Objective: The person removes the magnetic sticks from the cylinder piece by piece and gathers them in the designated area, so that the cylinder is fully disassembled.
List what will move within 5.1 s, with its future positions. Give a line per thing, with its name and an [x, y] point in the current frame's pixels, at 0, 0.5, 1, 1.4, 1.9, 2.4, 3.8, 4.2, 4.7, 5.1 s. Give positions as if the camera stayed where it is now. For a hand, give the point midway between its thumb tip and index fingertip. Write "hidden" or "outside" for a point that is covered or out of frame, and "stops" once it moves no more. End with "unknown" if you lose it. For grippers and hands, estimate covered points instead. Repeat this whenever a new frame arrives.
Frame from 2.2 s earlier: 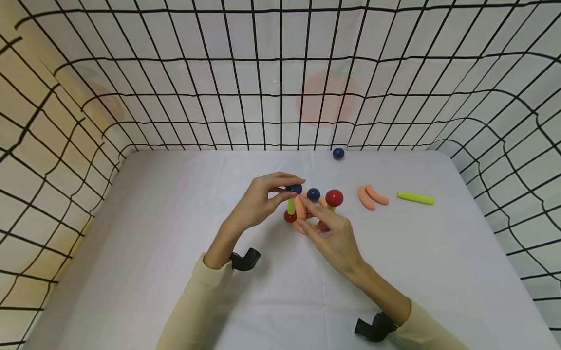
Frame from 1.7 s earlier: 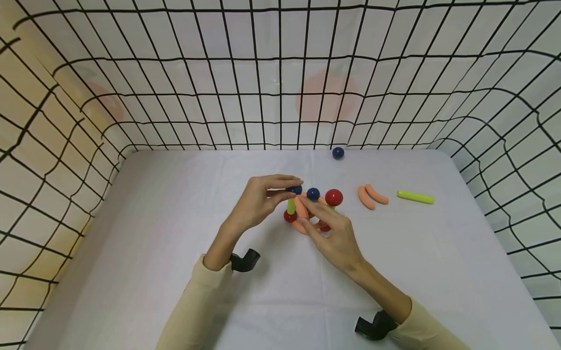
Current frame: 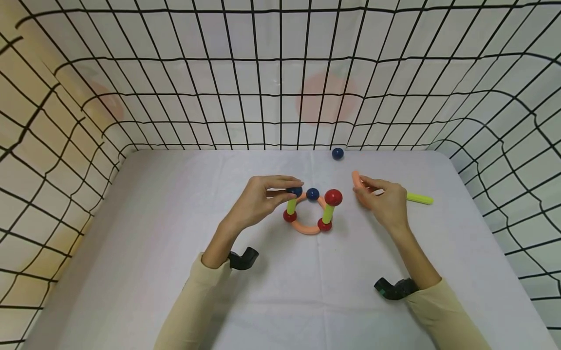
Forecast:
peach curved magnetic stick: [357, 181] [352, 195] stops
blue magnetic ball: [296, 191] [296, 191] [296, 191] [296, 191] [296, 191] [294, 189] [297, 187] [328, 167] [342, 153] [335, 147]
right hand: [360, 183] [356, 197] [354, 197] [356, 200] [358, 179] [304, 190] [302, 190] [332, 168] [346, 152] [339, 146]

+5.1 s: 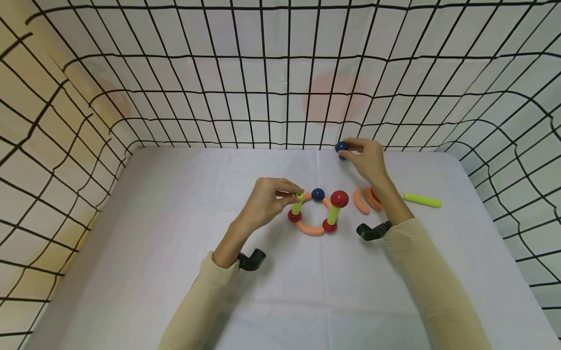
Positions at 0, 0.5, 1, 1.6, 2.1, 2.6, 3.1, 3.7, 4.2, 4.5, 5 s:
blue magnetic ball: [342, 148] [334, 150] [332, 152] stops
lime straight magnetic stick: [297, 204] [297, 205] [297, 206] [297, 205] [298, 206] [298, 204] [297, 204] [296, 206] [299, 214] [304, 223] [307, 225]
left hand: [306, 198] [305, 199] [306, 198] [306, 199] [306, 199] [305, 199] [302, 199] [295, 206] [301, 213] stops
right hand: [345, 146] [337, 148] [335, 150] [337, 152] [344, 146] [351, 149] [307, 199] [293, 204] [301, 215] [305, 225] [309, 229]

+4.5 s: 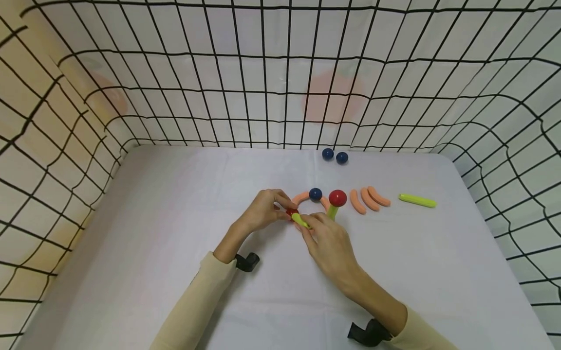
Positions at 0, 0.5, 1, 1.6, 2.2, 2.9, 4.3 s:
lime straight magnetic stick: [302, 222] [305, 225] [307, 225] [307, 223] [347, 193] [408, 168] [419, 194]
right hand: [303, 224] [306, 228] [306, 227] [308, 225] [348, 197] [412, 169] [417, 193]

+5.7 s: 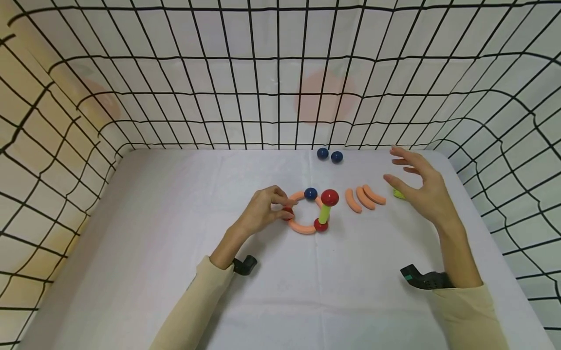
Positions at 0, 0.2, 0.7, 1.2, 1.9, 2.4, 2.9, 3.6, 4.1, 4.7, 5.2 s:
red magnetic ball: [330, 197] [330, 197] [330, 197] [331, 197] [334, 195] [353, 180] [367, 164] [352, 152] [348, 152] stops
left hand: [298, 210] [304, 207] [320, 208] [329, 209] [332, 207] stops
right hand: [391, 165] [373, 171] [336, 198] [335, 202] [339, 198] [357, 183] [369, 165] [355, 151] stops

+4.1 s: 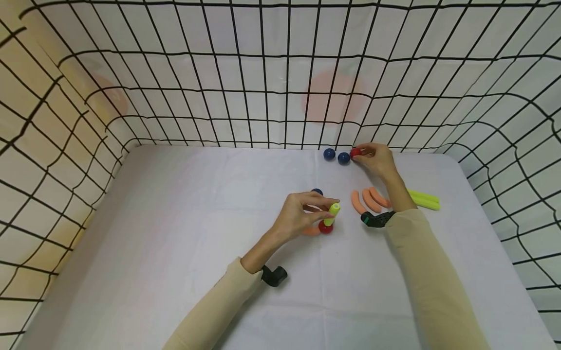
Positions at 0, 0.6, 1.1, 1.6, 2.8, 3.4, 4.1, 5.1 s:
lime straight magnetic stick: [331, 214] [332, 215] [332, 215] [333, 216] [346, 226] [351, 231] [376, 219] [424, 208]
left hand: [339, 210] [340, 210] [340, 211] [340, 213] [336, 226] stops
right hand: [359, 153] [358, 153] [361, 153] [350, 171] [352, 229] [353, 233] [381, 221] [429, 208]

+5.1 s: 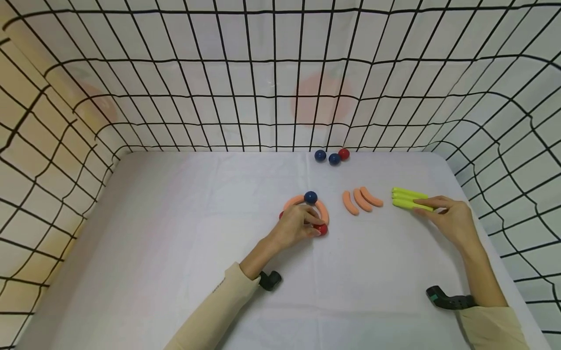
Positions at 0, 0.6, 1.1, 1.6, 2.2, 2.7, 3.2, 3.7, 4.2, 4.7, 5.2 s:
red magnetic ball: [322, 229] [322, 229] [320, 233] [320, 232] [317, 233] [305, 234] stops
peach curved magnetic stick: [323, 211] [323, 211] [325, 216] [326, 216] [324, 218] [318, 226] stops
left hand: [326, 227] [325, 227] [325, 231] [324, 231] [322, 232] [310, 232] [312, 234] [309, 236] [299, 229] [296, 233] [296, 233]
right hand: [419, 205] [419, 207] [415, 206] [376, 207] [329, 222] [316, 229] [315, 231] [316, 230] [312, 231] [301, 239] [302, 238]

